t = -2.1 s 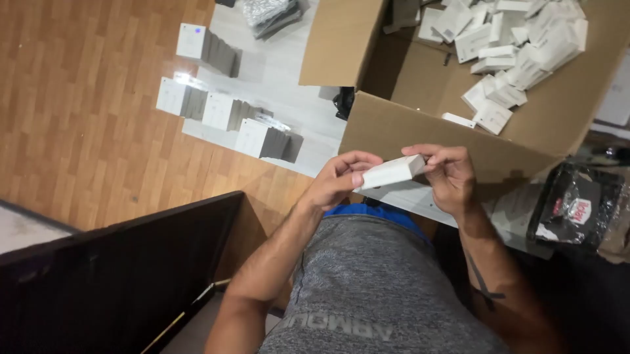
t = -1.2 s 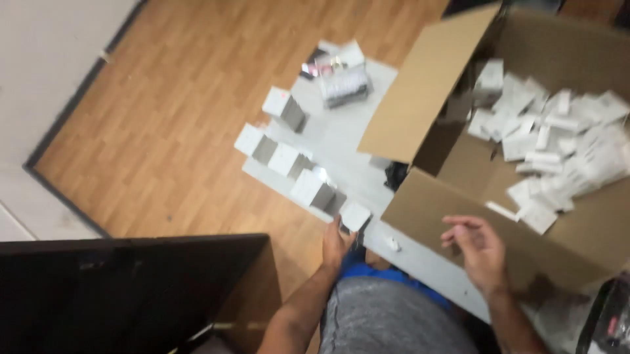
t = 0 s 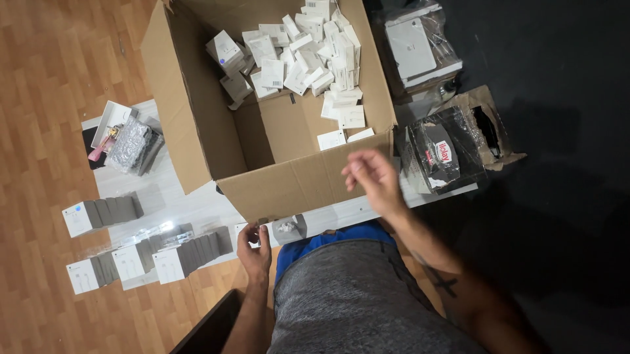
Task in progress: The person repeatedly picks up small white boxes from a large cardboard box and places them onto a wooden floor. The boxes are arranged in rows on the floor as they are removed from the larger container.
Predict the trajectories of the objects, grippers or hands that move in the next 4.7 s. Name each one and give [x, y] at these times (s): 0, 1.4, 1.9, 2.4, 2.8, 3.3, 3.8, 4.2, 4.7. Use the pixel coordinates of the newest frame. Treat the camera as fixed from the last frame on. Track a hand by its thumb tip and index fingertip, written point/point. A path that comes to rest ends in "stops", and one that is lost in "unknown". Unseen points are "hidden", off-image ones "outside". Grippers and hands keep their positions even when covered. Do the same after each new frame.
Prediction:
dark gray cap: hidden outside [463, 37] [536, 113] [489, 129] [485, 132] stops
small white box: [351, 117] [351, 117] [351, 117] [351, 117] [351, 117] [351, 117] [336, 129] [292, 121] [215, 234]
left hand: [262, 227]/[255, 224] [232, 261]/[225, 262] [227, 206]/[211, 201] [237, 209]/[226, 200] [221, 216]/[212, 207] [232, 243]/[230, 236] [210, 275]/[211, 271] [220, 251]/[223, 248] [243, 246]/[188, 239]
right hand: [354, 163]/[350, 157] outside unknown

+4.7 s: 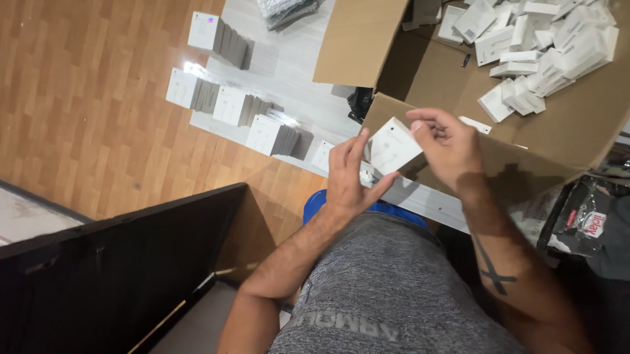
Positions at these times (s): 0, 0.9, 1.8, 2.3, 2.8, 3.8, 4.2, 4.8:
small white box: [394, 148] [329, 156] [324, 157] stops
small white box with round sticker: [474, 125] [474, 125] [474, 125] [469, 132] [508, 70] [330, 149] [273, 45] [267, 55]
left hand: [396, 175]/[362, 133] [337, 173]/[315, 149] [337, 170]/[311, 153] [336, 161]/[317, 146] [355, 141]/[355, 136] [333, 175]/[311, 132] [284, 69]/[258, 41] [275, 66]/[252, 44]
right hand: [417, 124]/[410, 114] [409, 184]/[404, 177] [481, 130]/[472, 109] [469, 140]/[469, 123] [512, 63]/[501, 52] [354, 136]/[353, 108] [421, 141]/[416, 127] [473, 170]/[478, 158]

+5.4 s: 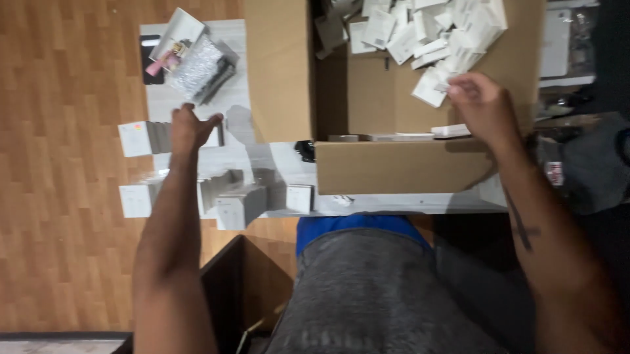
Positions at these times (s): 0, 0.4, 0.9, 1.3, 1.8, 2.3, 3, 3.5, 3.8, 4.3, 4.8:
small white box: hidden hidden [432, 71] [393, 117] [287, 191] [304, 199] [296, 205] stops
small white box: [430, 88] [430, 88] [430, 88] [430, 88] [430, 88] [430, 88] [430, 88] [419, 108] [418, 109] [401, 121] [285, 203]
left hand: [222, 118]/[192, 111] [280, 193]/[266, 181] [312, 193]/[308, 188] [395, 169]/[357, 131] [298, 219]/[261, 199] [312, 214]/[285, 206] [309, 211]/[281, 202] [315, 216]/[290, 209] [315, 211]/[291, 204] [381, 194]/[334, 163] [301, 215]/[264, 204]
right hand: [450, 91]/[451, 85] [430, 92]/[437, 81] [438, 78]/[446, 71] [421, 111]/[422, 105] [362, 154]/[354, 145] [382, 177]/[375, 170] [438, 73]/[434, 68] [406, 107]/[407, 83] [403, 109]/[410, 89] [430, 132]/[408, 50] [376, 162]/[367, 112]

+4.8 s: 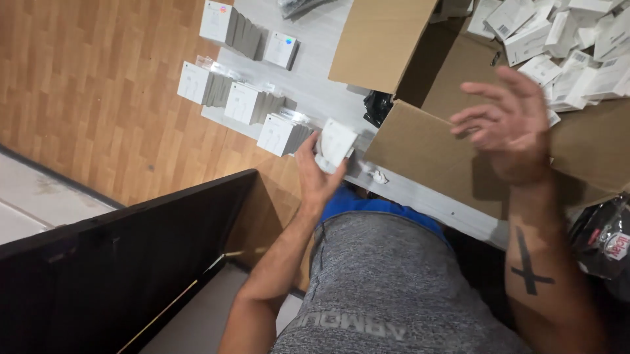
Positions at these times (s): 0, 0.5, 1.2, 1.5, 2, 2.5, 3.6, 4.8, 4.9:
small white box with round sticker: [536, 155] [536, 155] [536, 155] [535, 154] [536, 147] [527, 105] [306, 43] [279, 45] [276, 43]
left hand: [347, 161]/[317, 134] [345, 169]/[325, 145] [344, 157]/[322, 139] [348, 152]/[327, 135] [348, 149]/[331, 132] [426, 152]/[419, 122] [318, 73]/[292, 34] [289, 51]/[261, 35] [292, 39]/[267, 23]
right hand: [472, 134]/[496, 73] [623, 118]/outside [511, 143]/[516, 134] [505, 157]/[521, 156] [511, 153]/[522, 133] [516, 147]/[547, 66] [451, 91]/[423, 87] [624, 130]/[617, 125] [628, 112]/[623, 107]

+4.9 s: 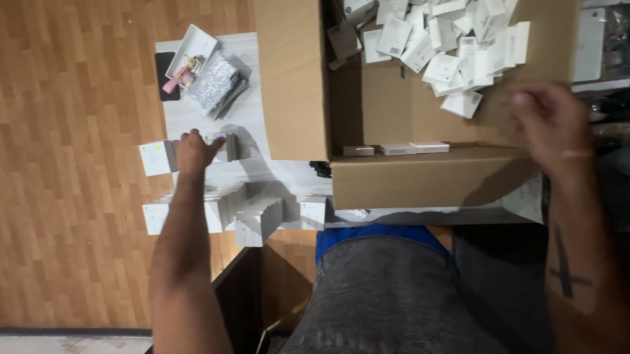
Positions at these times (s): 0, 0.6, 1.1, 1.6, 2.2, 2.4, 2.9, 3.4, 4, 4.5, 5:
small white box: [462, 104] [449, 103] [445, 113] [404, 163] [298, 224] [308, 216] stops
small white box: [430, 148] [430, 148] [430, 148] [430, 148] [430, 148] [430, 148] [430, 148] [430, 148] [426, 146] [424, 131] [403, 131]
left hand: [224, 139]/[197, 136] [191, 220]/[199, 195] [265, 209]/[252, 200] [375, 225]/[334, 191] [319, 241]/[283, 229] [322, 231]/[292, 221] [328, 228]/[293, 218] [317, 220]/[296, 215] [317, 212]/[304, 209] [318, 212]/[308, 209] [348, 205]/[347, 195]
right hand: [510, 100]/[505, 96] [453, 113]/[457, 100] [443, 113]/[446, 107] [423, 204]/[394, 138] [367, 212]/[355, 182] [436, 158]/[431, 152] [508, 92]/[508, 84] [416, 108]/[409, 106] [421, 151]/[402, 139] [426, 124]/[411, 121] [422, 158]/[417, 159]

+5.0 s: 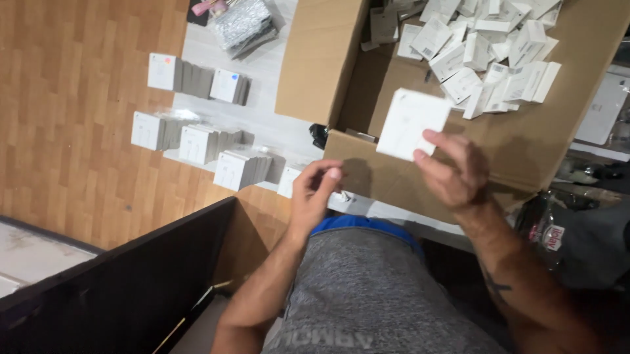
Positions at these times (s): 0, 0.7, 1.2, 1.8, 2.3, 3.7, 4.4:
small white box: [413, 125] [286, 182] [295, 184] [292, 184] [292, 184] [292, 184] hidden
small white box: [399, 147] [399, 147] [399, 147] [399, 147] [398, 146] [378, 173] [284, 186]
left hand: [339, 170]/[340, 161] [300, 207]/[270, 173] [300, 203]/[277, 179] [287, 193]/[276, 180] [293, 193]/[284, 183] [381, 227]/[337, 161] [294, 205]/[259, 182]
right hand: [422, 153]/[417, 152] [333, 196]/[327, 193] [408, 165]/[411, 160] [426, 106]/[421, 99] [396, 144]/[393, 138] [390, 190]/[388, 193] [379, 178]/[382, 176]

